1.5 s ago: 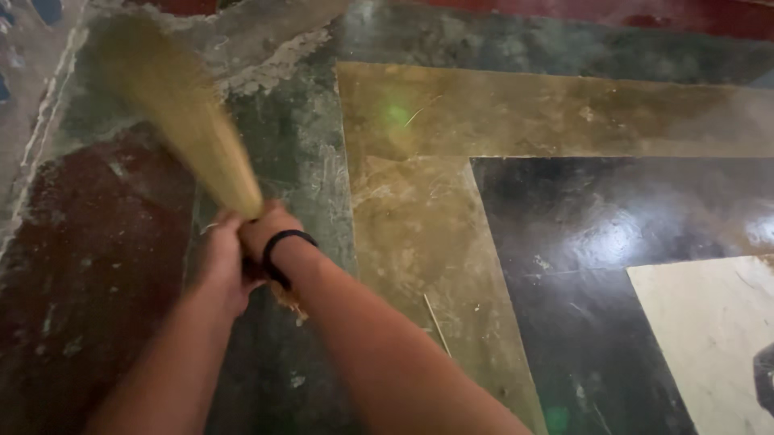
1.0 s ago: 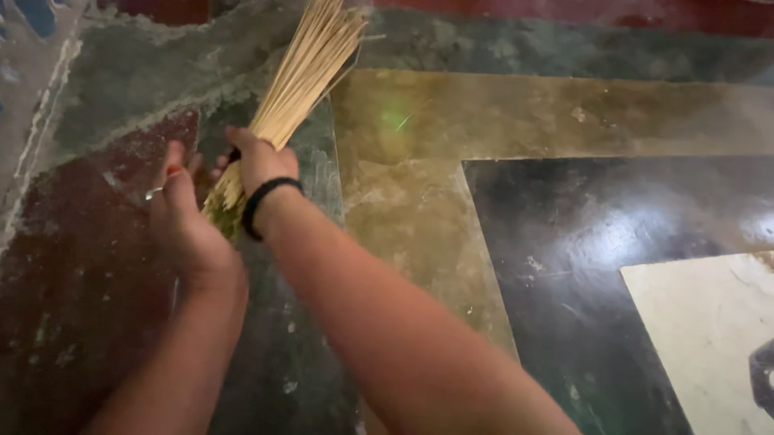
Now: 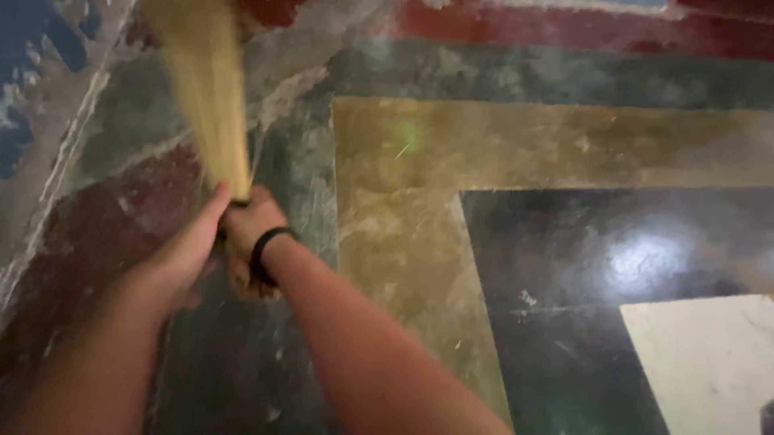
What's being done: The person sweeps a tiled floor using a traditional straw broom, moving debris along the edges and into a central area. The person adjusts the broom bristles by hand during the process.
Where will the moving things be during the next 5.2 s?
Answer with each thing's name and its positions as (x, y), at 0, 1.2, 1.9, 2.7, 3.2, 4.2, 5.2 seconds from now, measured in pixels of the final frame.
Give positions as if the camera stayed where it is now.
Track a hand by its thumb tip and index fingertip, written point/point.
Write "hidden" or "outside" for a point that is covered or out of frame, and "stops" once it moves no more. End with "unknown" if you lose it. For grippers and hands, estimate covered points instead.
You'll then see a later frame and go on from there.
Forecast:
straw broom: (218, 133) (197, 160) (256, 146) (198, 144) (241, 137) (172, 137) (163, 91)
left hand: (218, 191)/(218, 213) (227, 214)/(218, 202) (238, 200)/(222, 185) (229, 190)/(251, 199) (244, 187)/(249, 186) (208, 193)/(227, 197) (176, 127)/(191, 125)
right hand: (217, 198)/(231, 199) (223, 224)/(248, 220) (228, 211)/(258, 212) (227, 199)/(248, 193) (245, 201)/(270, 195) (205, 200)/(236, 200) (186, 152)/(227, 150)

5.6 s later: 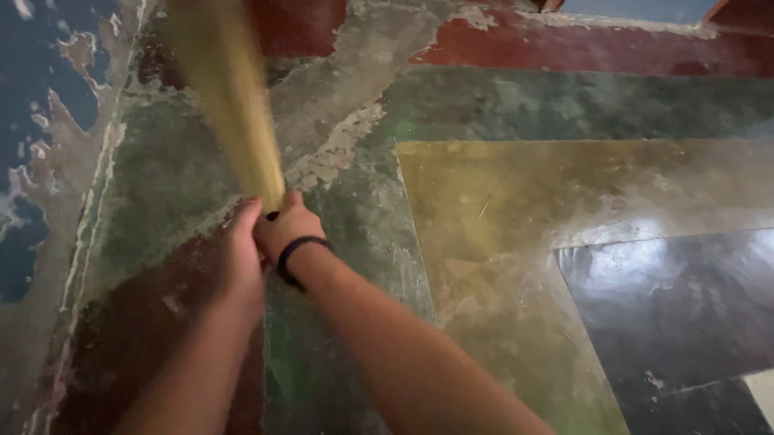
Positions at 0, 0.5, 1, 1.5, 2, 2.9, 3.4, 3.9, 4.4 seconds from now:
straw broom: (244, 135) (218, 137) (269, 118) (310, 116) (292, 115) (186, 68) (207, 51) (226, 58) (218, 83)
left hand: (250, 199)/(263, 199) (251, 168)/(267, 192) (249, 167)/(270, 190) (298, 159)/(282, 181) (320, 165)/(321, 182) (212, 129)/(210, 143) (203, 102)/(211, 121) (218, 121)/(239, 147) (222, 137)/(243, 155)
right hand: (254, 209)/(284, 203) (248, 225)/(276, 207) (247, 187)/(282, 189) (304, 177)/(326, 174) (308, 186)/(321, 192) (192, 152)/(228, 145) (195, 118)/(231, 125) (210, 133)/(239, 142) (212, 147)/(239, 151)

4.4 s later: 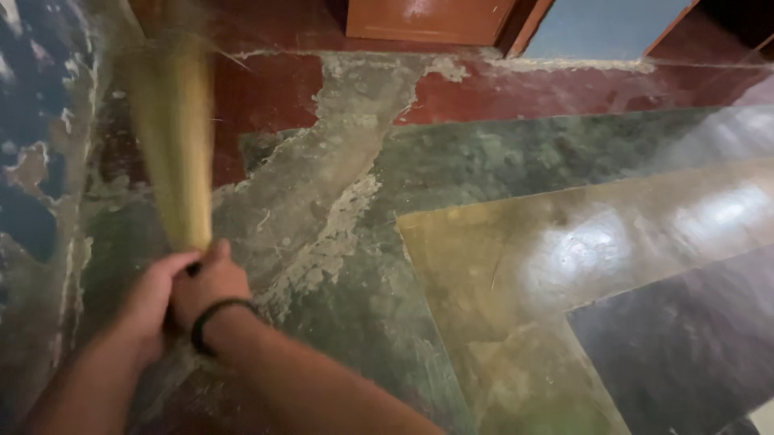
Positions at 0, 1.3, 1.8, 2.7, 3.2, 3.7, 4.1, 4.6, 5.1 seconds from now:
straw broom: (181, 187) (195, 160) (316, 163) (283, 176) (336, 196) (354, 209) (356, 200) (453, 172) (412, 143)
left hand: (191, 248)/(216, 259) (191, 230)/(219, 225) (249, 208)/(271, 219) (295, 230)/(319, 249) (282, 245)/(312, 266) (318, 242)/(336, 251) (358, 242)/(366, 248) (430, 188)/(445, 207) (390, 152)/(393, 166)
right hand: (181, 266)/(212, 258) (213, 231)/(245, 221) (281, 228)/(304, 231) (308, 262)/(331, 249) (311, 278)/(334, 279) (334, 270)/(356, 273) (358, 266)/(357, 274) (451, 205)/(438, 221) (423, 172)/(405, 188)

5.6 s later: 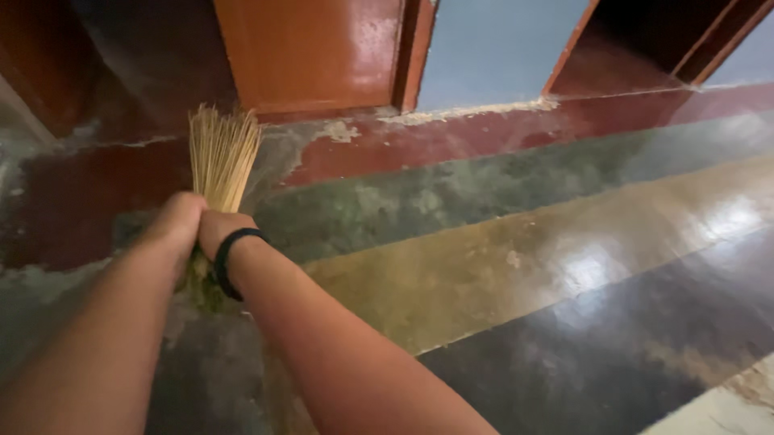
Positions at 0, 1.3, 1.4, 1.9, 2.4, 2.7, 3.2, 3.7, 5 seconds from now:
straw broom: (221, 193) (178, 104) (191, 110) (188, 157) (201, 179) (176, 180) (239, 197) (278, 211) (311, 207)
left hand: (200, 210)/(211, 223) (123, 135)/(149, 132) (125, 134)/(156, 135) (123, 161)/(155, 184) (193, 172)/(207, 195) (185, 169)/(202, 192) (207, 197)/(214, 222) (242, 215)/(253, 245) (301, 241)/(318, 253)
right hand: (204, 215)/(206, 233) (166, 120)/(172, 135) (177, 125)/(179, 140) (175, 183)/(180, 195) (176, 194)/(172, 209) (149, 203)/(149, 225) (220, 230)/(230, 242) (262, 244)/(286, 248) (300, 248)/(323, 253)

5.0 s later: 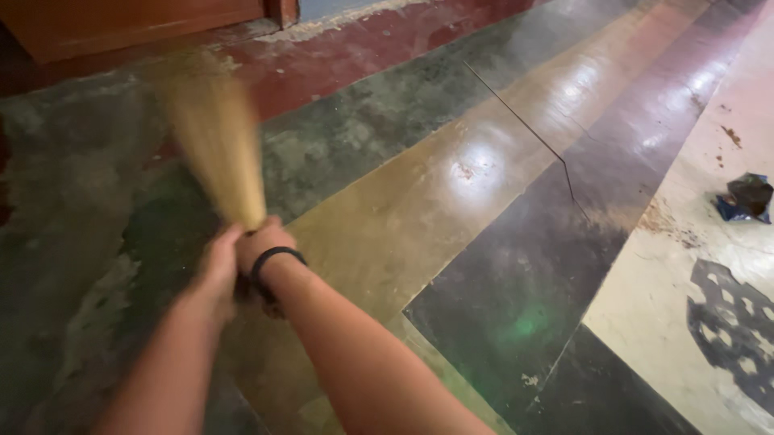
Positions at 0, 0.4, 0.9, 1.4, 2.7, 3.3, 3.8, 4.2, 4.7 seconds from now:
straw broom: (230, 175) (198, 172) (254, 181) (340, 205) (304, 222) (387, 280) (412, 363) outside outside
left hand: (236, 224)/(261, 229) (254, 225)/(259, 224) (278, 242)/(267, 245) (334, 260)/(312, 232) (314, 272)/(297, 254) (398, 313)/(374, 290) (446, 406)/(408, 379) outside outside
right hand: (235, 230)/(265, 225) (247, 241)/(265, 233) (260, 253)/(281, 246) (317, 263)/(333, 269) (312, 273)/(328, 278) (394, 325)/(409, 323) (436, 425)/(444, 398) outside outside

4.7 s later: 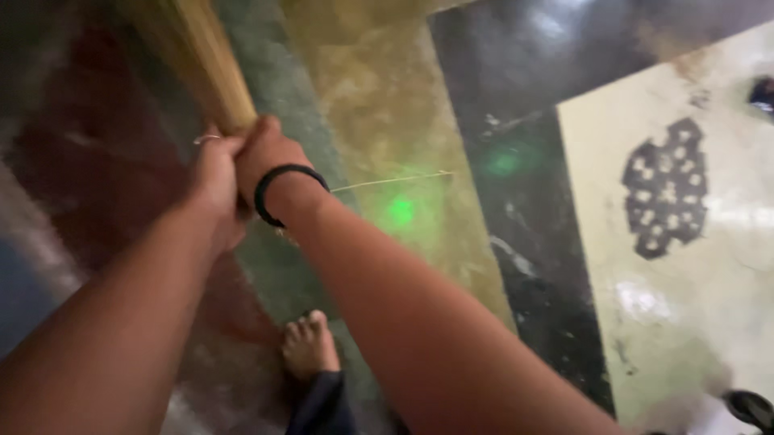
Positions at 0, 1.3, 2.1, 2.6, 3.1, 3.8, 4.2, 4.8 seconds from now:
straw broom: (215, 82) (299, 188) (369, 217) (346, 243) (407, 256) (358, 288) (340, 331) (369, 381)
left hand: (245, 131)/(244, 118) (329, 251)/(328, 220) (394, 281)/(390, 253) (379, 296)/(365, 263) (387, 322)/(379, 287) (361, 361)/(345, 323) (363, 392)/(367, 364) outside/(400, 419)
right hand: (236, 144)/(267, 137) (325, 261)/(344, 240) (379, 286)/(395, 271) (379, 304)/(387, 272) (386, 329)/(400, 316) (363, 367)/(379, 353) (364, 409)/(383, 383) outside/(402, 418)

